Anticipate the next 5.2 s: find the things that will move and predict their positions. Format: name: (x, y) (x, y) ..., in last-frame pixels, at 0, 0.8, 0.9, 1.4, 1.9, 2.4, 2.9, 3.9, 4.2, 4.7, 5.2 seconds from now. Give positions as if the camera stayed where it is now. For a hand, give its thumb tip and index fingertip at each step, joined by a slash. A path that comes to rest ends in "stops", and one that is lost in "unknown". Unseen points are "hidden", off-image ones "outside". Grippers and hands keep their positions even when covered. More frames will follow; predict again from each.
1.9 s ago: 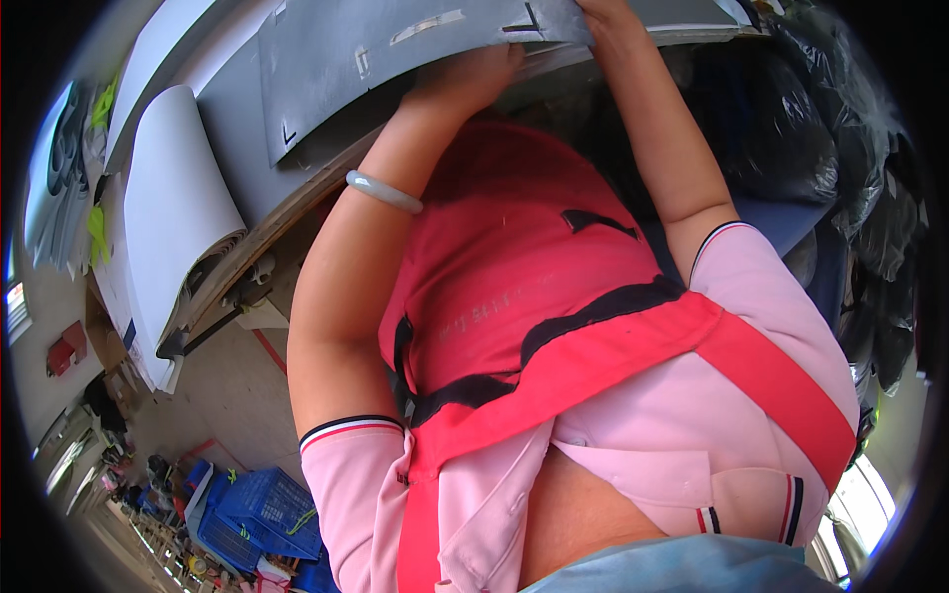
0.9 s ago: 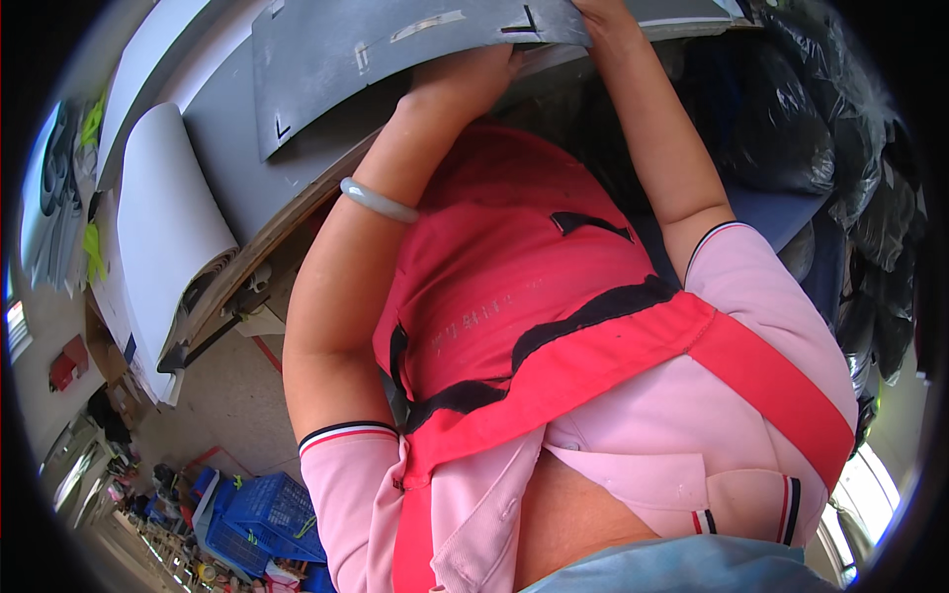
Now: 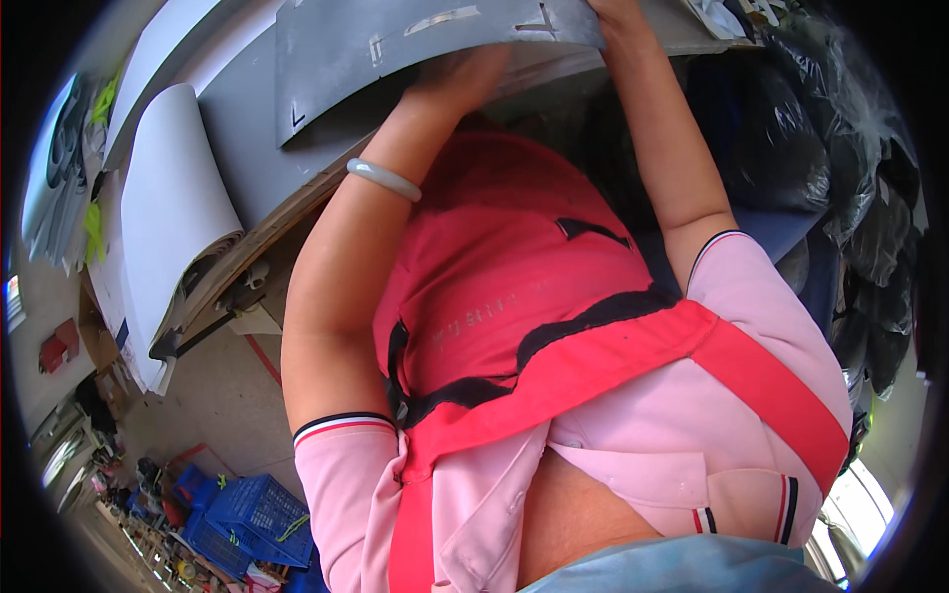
gray slotted template board: (412, 24) (405, 31) (409, 30) (406, 35) (398, 5) outside (338, 6) (373, 55) (370, 60) (363, 70) (366, 67)
gray fabric sheet with white backing: (264, 156) (257, 152) (259, 149) (256, 153) (295, 155) (255, 162) (158, 234) (171, 206) stops
left hand: (479, 34)/(483, 26) (500, 41)/(493, 25) (500, 43)/(491, 28) (501, 61)/(491, 49) (564, 53)/(569, 35) outside (110, 320)/(112, 326) (394, 130)/(383, 107) (385, 109)/(378, 106) (391, 114)/(385, 109) (389, 120)/(383, 114)

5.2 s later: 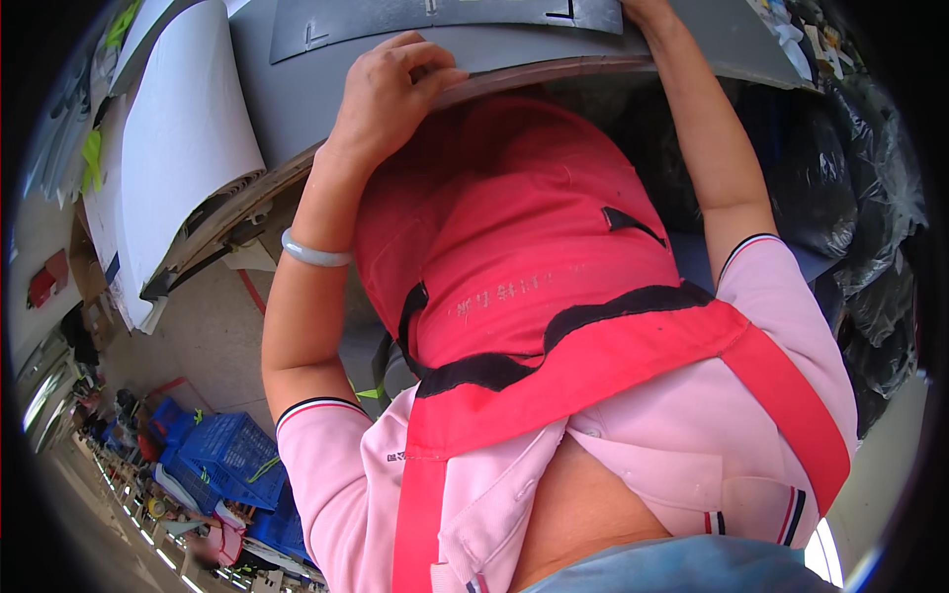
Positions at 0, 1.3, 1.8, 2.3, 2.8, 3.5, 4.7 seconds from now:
gray slotted template board: (442, 9) (448, 33) (441, 12) stops
white tailor's chalk: hidden hidden hidden outside (609, 13) (590, 34) outside
left hand: (454, 71)/(446, 63) (381, 109)/(373, 97) (373, 113)/(367, 100) (483, 19)/(469, 15) (486, 4)/outside unknown
right hand: outside outside outside outside (609, 12)/(612, 21) (594, 35)/(596, 36) outside

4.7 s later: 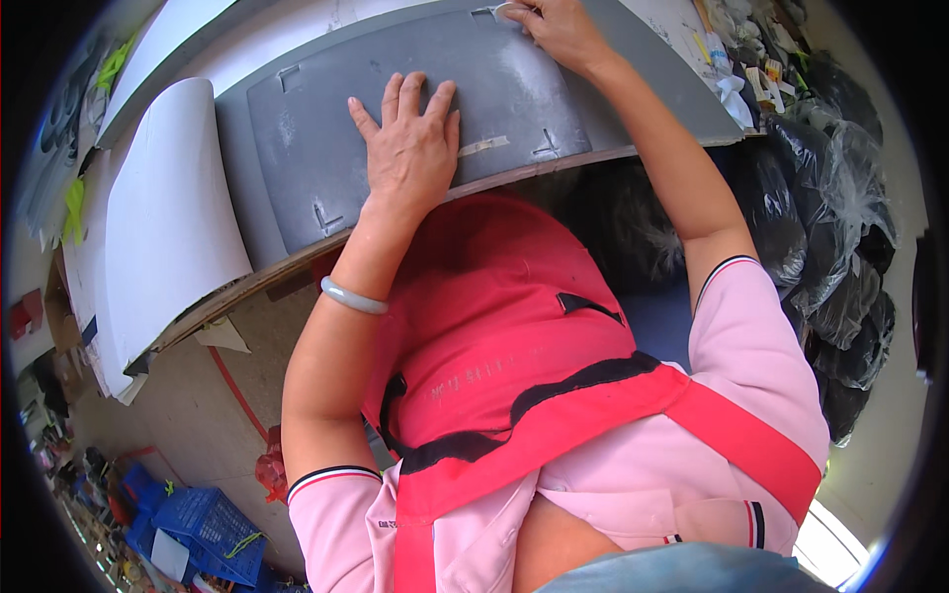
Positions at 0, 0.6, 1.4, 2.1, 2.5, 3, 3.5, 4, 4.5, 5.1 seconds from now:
white tailor's chalk: (507, 12) (497, 2) (333, 43) (308, 50) (297, 62) (306, 61) (333, 187) (337, 185) (349, 187) (575, 45)
left hand: (452, 115)/(449, 84) (451, 117)/(447, 87) (463, 113)/(455, 83) (468, 114)/(454, 79) (471, 113)/(454, 81) (472, 109)/(455, 77) (468, 107)/(457, 81) (479, 103)/(461, 66) (471, 102)/(457, 69) (466, 113)/(454, 87)
right hand: (511, 11)/(516, 12) (495, 3)/(502, 5) (329, 43)/(338, 35) (300, 51)/(306, 49) (291, 61)/(300, 50) (301, 55)/(301, 52) (319, 175)/(327, 168) (338, 197)/(333, 180) (350, 188)/(358, 166) (553, 49)/(561, 55)

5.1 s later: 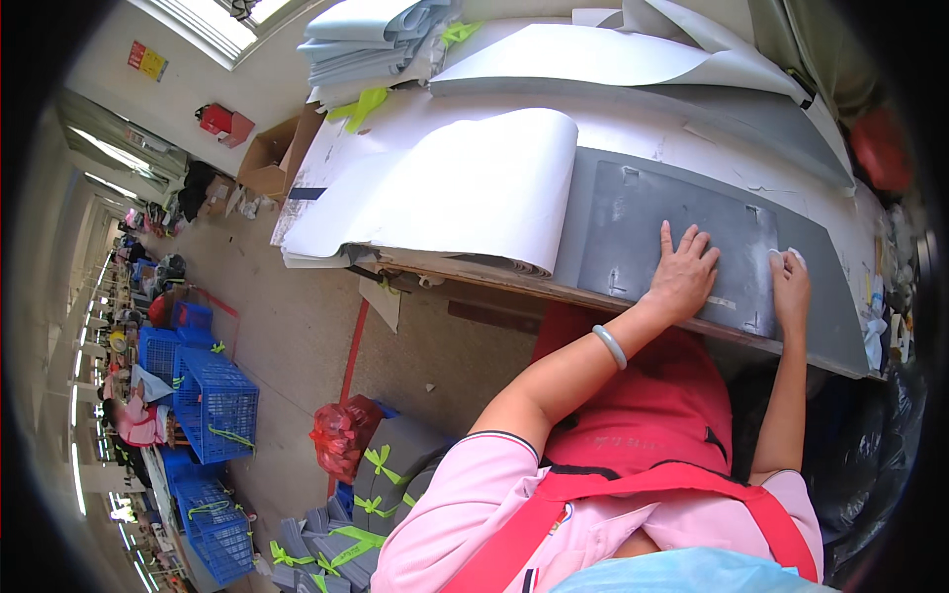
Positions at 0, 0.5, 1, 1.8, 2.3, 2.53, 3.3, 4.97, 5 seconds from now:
gray slotted template board: (685, 243) (691, 236) (714, 207) (711, 203) (724, 202) (755, 201) (743, 209) (734, 215) (736, 216)
white tailor's chalk: (790, 258) (772, 242) (782, 236) (781, 235) (793, 232) (819, 220) (808, 260) (794, 249) (797, 250)
gray fabric sheet with white backing: (575, 215) (575, 215) (630, 253) (629, 249) (646, 256) (647, 248) (544, 181) (474, 181) (474, 181)
left hand: (713, 273)/(713, 251) (712, 285)/(722, 267) (690, 321)/(698, 301) (685, 309)/(689, 307) (753, 324)/(751, 319) (761, 287)/(759, 280) (455, 99)/(459, 97) (406, 278)/(417, 276) (426, 289)/(435, 287)
right hand: (777, 255)/(779, 262) (767, 243)/(762, 249) (779, 237)/(772, 235) (778, 236)/(773, 232) (792, 233)/(786, 229) (810, 218)/(804, 211) (809, 262)/(801, 255) (795, 252)/(789, 247) (795, 252)/(789, 247)

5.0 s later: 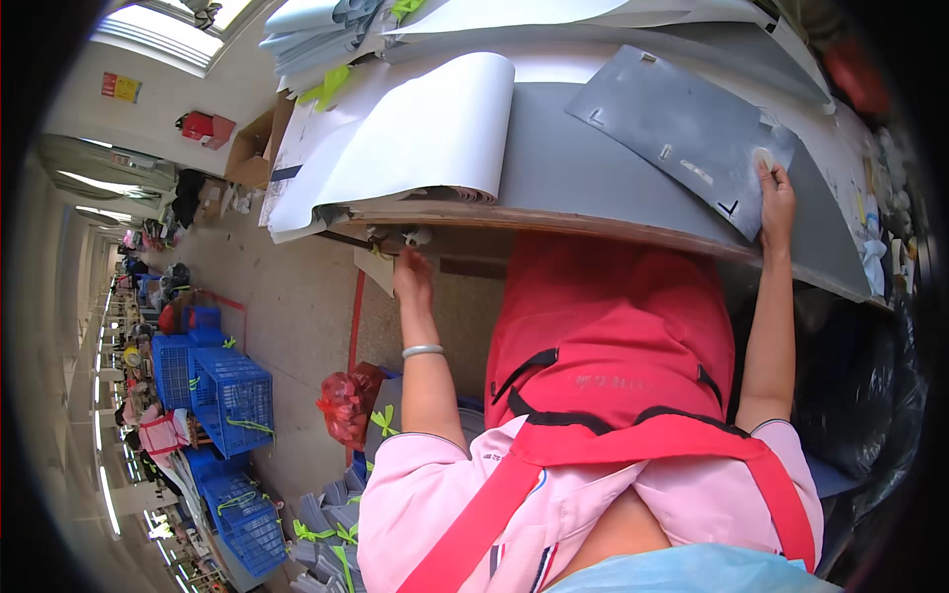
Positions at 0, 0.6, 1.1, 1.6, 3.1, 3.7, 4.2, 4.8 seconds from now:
gray slotted template board: (684, 127) (674, 125) (673, 136) (636, 166) (631, 191) (629, 180) stops
white tailor's chalk: (762, 159) (750, 154) (756, 151) hidden hidden hidden hidden (713, 225)
left hand: (396, 249)/(405, 246) (506, 289)/(509, 287) (480, 282)/(483, 279) (549, 211)/(549, 203) (568, 216)/(560, 207) (579, 214)/(570, 202) (662, 180)/(656, 175) (664, 177)/(664, 163)
right hand: (759, 160)/(754, 157) (751, 155)/(746, 155) (753, 154)/(748, 153) (722, 145)/(724, 152) (729, 166)/(734, 174) (727, 166)/(732, 170) (747, 175)/(746, 184) (716, 227)/(723, 229)

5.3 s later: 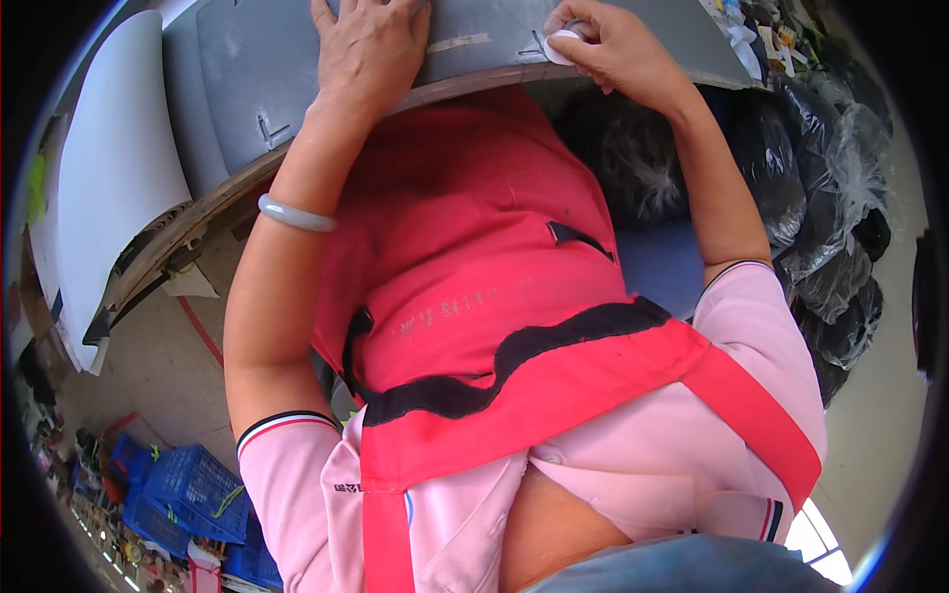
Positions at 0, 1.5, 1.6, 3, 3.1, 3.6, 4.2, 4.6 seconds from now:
white tailor's chalk: (560, 46) outside outside outside outside outside (292, 105) (309, 129)
left hand: (426, 9)/outside (433, 20)/outside (430, 21)/outside (451, 17)/outside stops
right hand: (555, 30)/(556, 32) outside outside outside outside outside (272, 104)/(283, 89) (295, 112)/(300, 90)

